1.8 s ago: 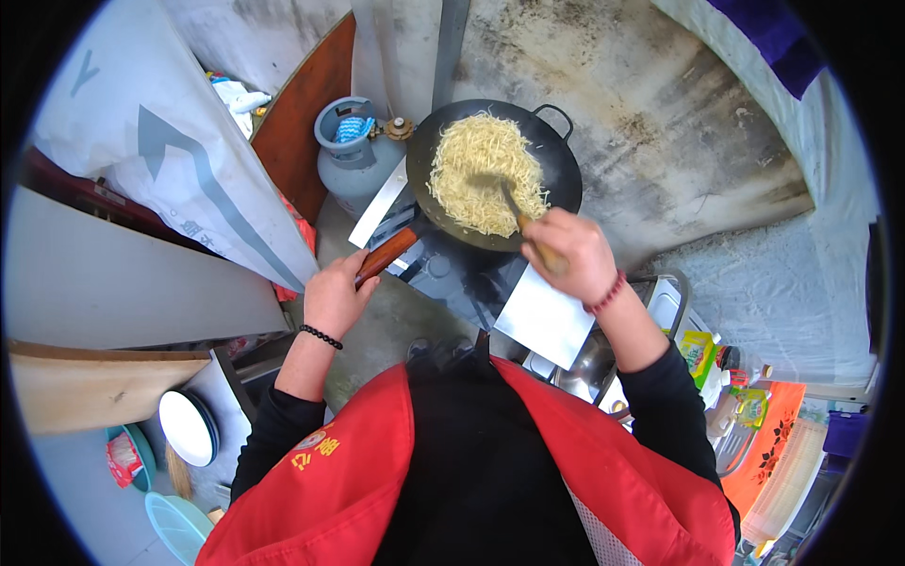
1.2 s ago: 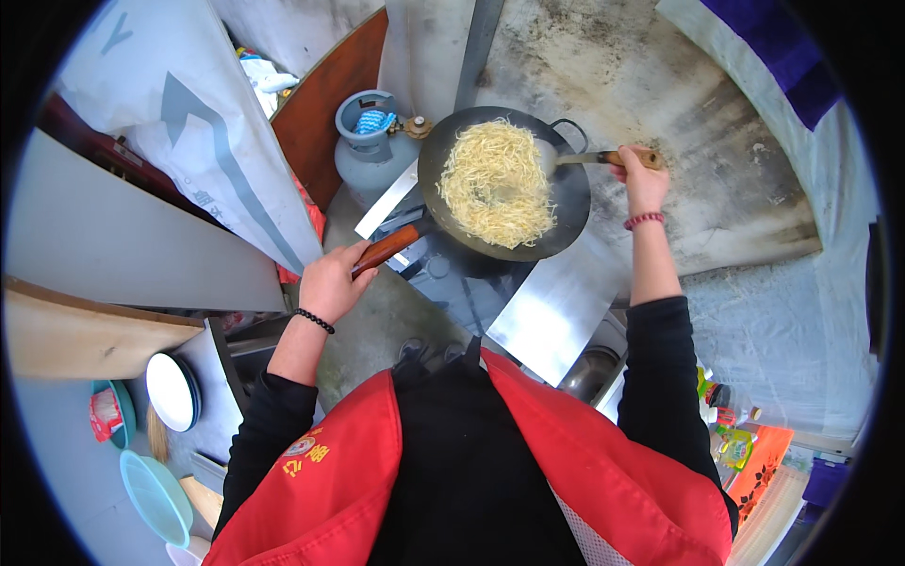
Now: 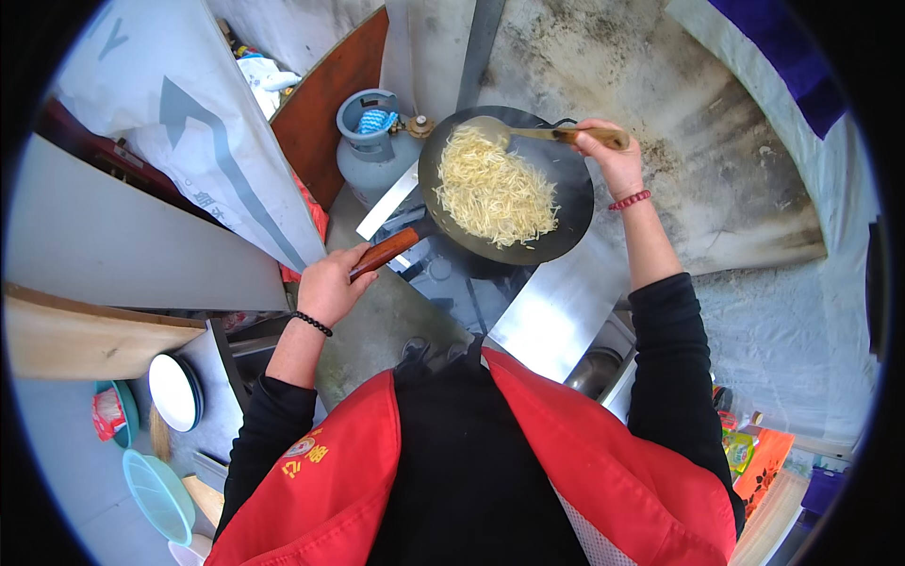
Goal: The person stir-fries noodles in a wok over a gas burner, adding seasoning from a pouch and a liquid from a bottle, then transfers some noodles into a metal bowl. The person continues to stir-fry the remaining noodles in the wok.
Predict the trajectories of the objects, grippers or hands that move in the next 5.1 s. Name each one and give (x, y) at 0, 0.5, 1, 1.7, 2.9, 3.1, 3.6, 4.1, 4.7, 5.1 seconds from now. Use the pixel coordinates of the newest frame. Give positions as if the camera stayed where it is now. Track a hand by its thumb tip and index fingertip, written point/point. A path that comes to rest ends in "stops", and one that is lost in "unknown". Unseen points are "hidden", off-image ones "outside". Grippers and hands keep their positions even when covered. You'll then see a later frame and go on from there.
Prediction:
metal spatula with wooden handle: (544, 134) (571, 247) (622, 177) (570, 226) (528, 191) (556, 233) (563, 187) (549, 210) (531, 230) (551, 257)
right hand: (576, 136)/(577, 128) (605, 290)/(604, 274) (651, 160)/(653, 162) (607, 266)/(608, 253) (569, 223)/(565, 207) (600, 279)/(597, 265) (578, 229)/(582, 216) (563, 247)/(566, 230) (556, 271)/(557, 257) (578, 290)/(580, 279)

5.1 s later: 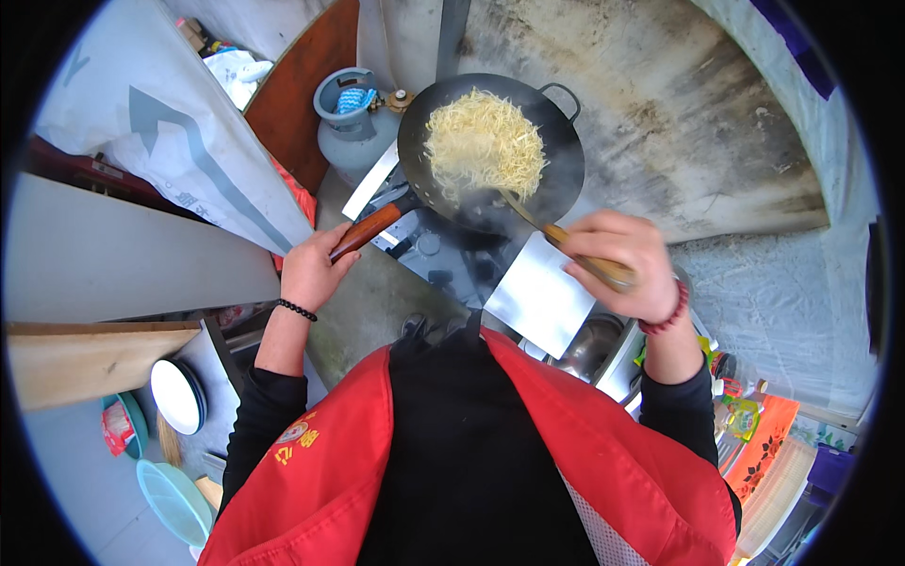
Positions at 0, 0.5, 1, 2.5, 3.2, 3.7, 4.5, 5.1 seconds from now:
metal spatula with wooden handle: (540, 226) (506, 169) (560, 200) (573, 231) (569, 146) (542, 101) (548, 183) (523, 167)
right hand: (571, 260)/(572, 248) (525, 195)/(526, 181) (583, 246)/(583, 231) (611, 266)/(604, 255) (603, 135)/(604, 133) (576, 98)/(576, 90) (577, 227)/(577, 211) (543, 210)/(543, 196)

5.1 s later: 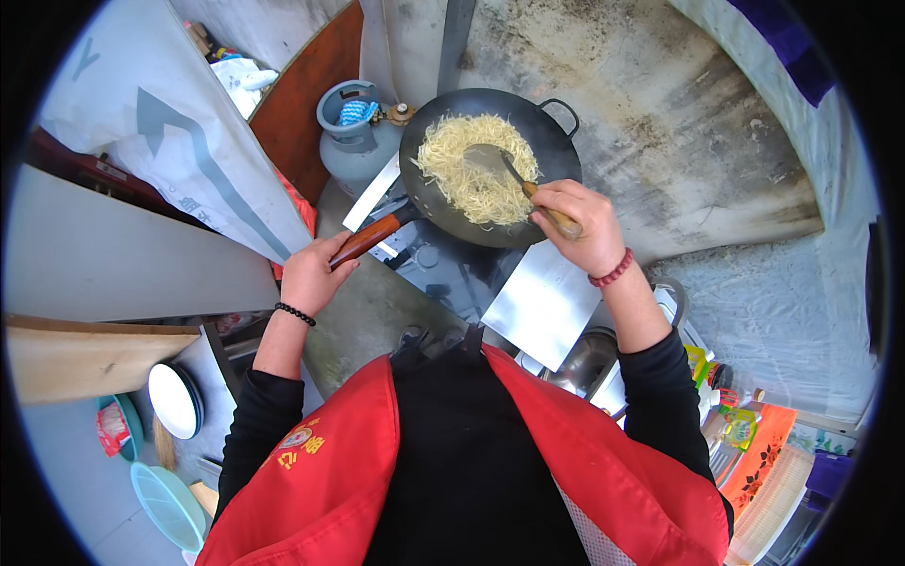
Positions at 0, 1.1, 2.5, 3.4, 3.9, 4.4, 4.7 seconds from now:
metal spatula with wooden handle: (520, 181) (520, 137) (604, 205) (593, 223) (616, 227) (523, 226) (554, 182)
pale yellow noodles: (475, 168) (473, 169) (514, 182) (514, 182) (514, 182) (477, 169) (485, 170)
left hand: (353, 265)/(349, 234) (353, 265)/(349, 235) (352, 245)/(345, 225) (452, 208)/(460, 200) (473, 260)/(478, 251) (360, 565)/outside (363, 282)/(355, 243)
right hand: (539, 223)/(540, 209) (536, 171)/(537, 157) (657, 230)/(656, 226) (677, 259)/(668, 248) (680, 262)/(681, 249) (542, 268)/(543, 254) (562, 225)/(568, 212)

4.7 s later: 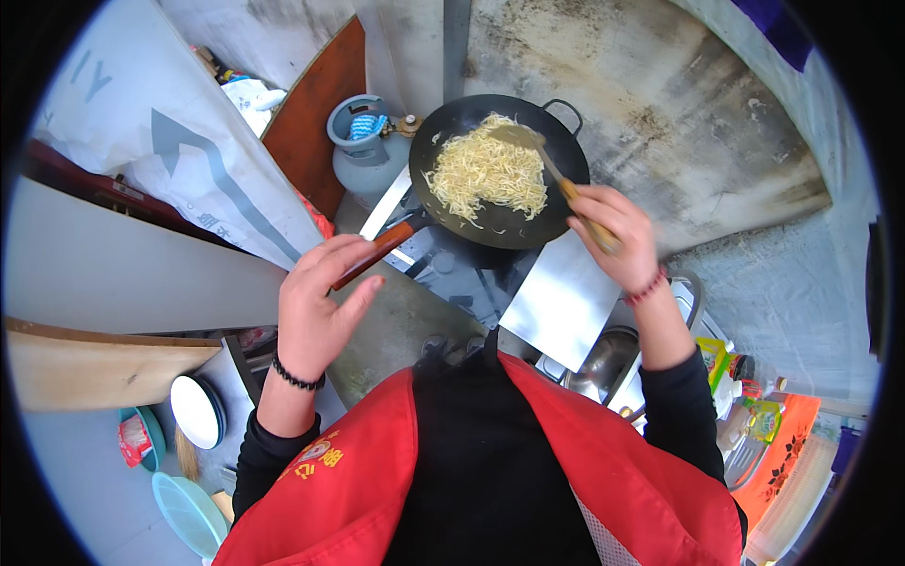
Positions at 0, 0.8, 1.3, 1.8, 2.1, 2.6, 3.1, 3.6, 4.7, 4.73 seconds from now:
metal spatula with wooden handle: (559, 178) (520, 197) (572, 155) (591, 127) (532, 139) (527, 225) (521, 145) (563, 233) (552, 197) (549, 198)
pale yellow noodles: (488, 170) (491, 170) (486, 170) (480, 176) (480, 181) (480, 186) (484, 177) (485, 176) (496, 176) (496, 176)
left hand: (377, 285)/(368, 248) (360, 277)/(352, 248) (360, 277)/(352, 249) (361, 276)/(354, 248) (361, 276)/(354, 249) (362, 277)/(356, 250) (362, 275)/(355, 248) stops
right hand: (570, 220)/(574, 207) (536, 235)/(533, 221) (603, 145)/(602, 146) (619, 119)/(622, 115) (552, 152)/(552, 135) (553, 263)/(548, 250) (537, 172)/(537, 156) (591, 283)/(588, 264) (559, 252)/(557, 236) (553, 255)/(549, 237)

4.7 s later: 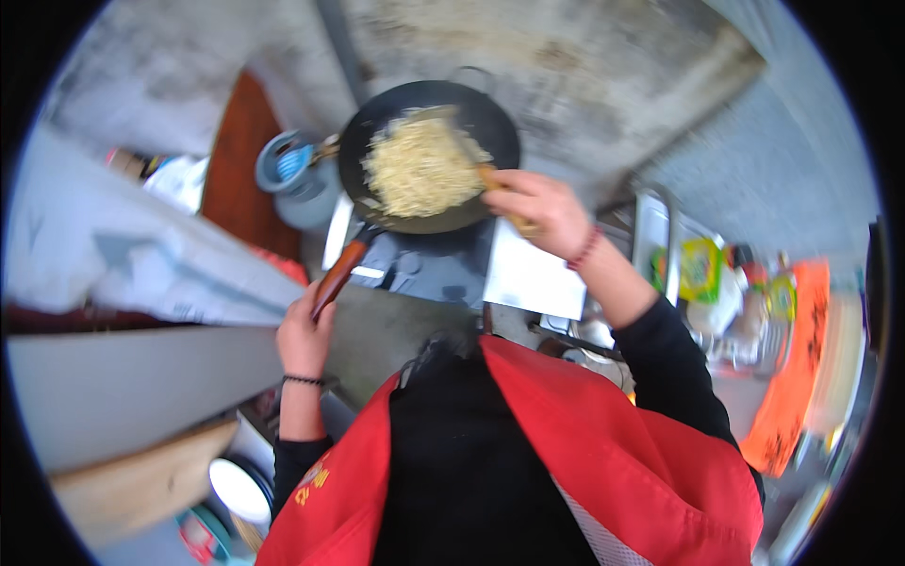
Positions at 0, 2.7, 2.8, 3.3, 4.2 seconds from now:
metal spatula with wooden handle: (478, 166) (465, 201) stops
white seasoning pouch: hidden (676, 295) (641, 275) (498, 146) (462, 139)
left hand: (328, 305)/(315, 281) (630, 344)/(626, 309) (599, 318)/(601, 305) (476, 308)/(474, 281) (410, 330)/(411, 315)
right hand: (504, 219)/(492, 203) (688, 310)/(680, 307) (653, 299)/(645, 287) (547, 182)/(551, 178) (497, 162)/(505, 161)

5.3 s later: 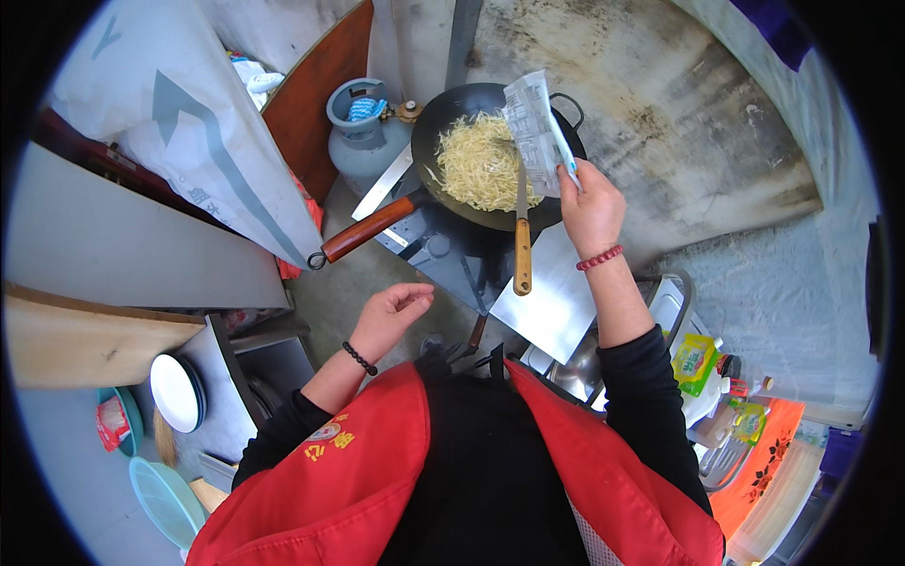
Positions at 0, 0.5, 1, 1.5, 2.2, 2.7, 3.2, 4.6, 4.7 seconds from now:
metal spatula with wooden handle: (522, 209) (522, 209) (522, 209) (522, 209) (522, 209) (544, 189) (488, 191) (575, 182) (577, 209)
white seasoning pouch: (537, 134) (588, 212) (654, 409) (692, 426) hidden hidden hidden hidden hidden
left hand: (426, 302)/(429, 290) (477, 305)/(480, 262) (581, 370)/(599, 351) (576, 385)/(586, 372) (494, 352)/(488, 353) (397, 330)/(392, 323) (363, 267)/(339, 227) (352, 255)/(344, 227) (350, 256)/(344, 228)
right hand: (564, 172)/(570, 167) (578, 279)/(578, 264) (650, 419)/(658, 403) (686, 433)/(690, 433) (566, 322)/(576, 280) (547, 214)/(548, 201) (501, 206)/(502, 195) (606, 219)/(607, 203) (600, 245)/(601, 230)

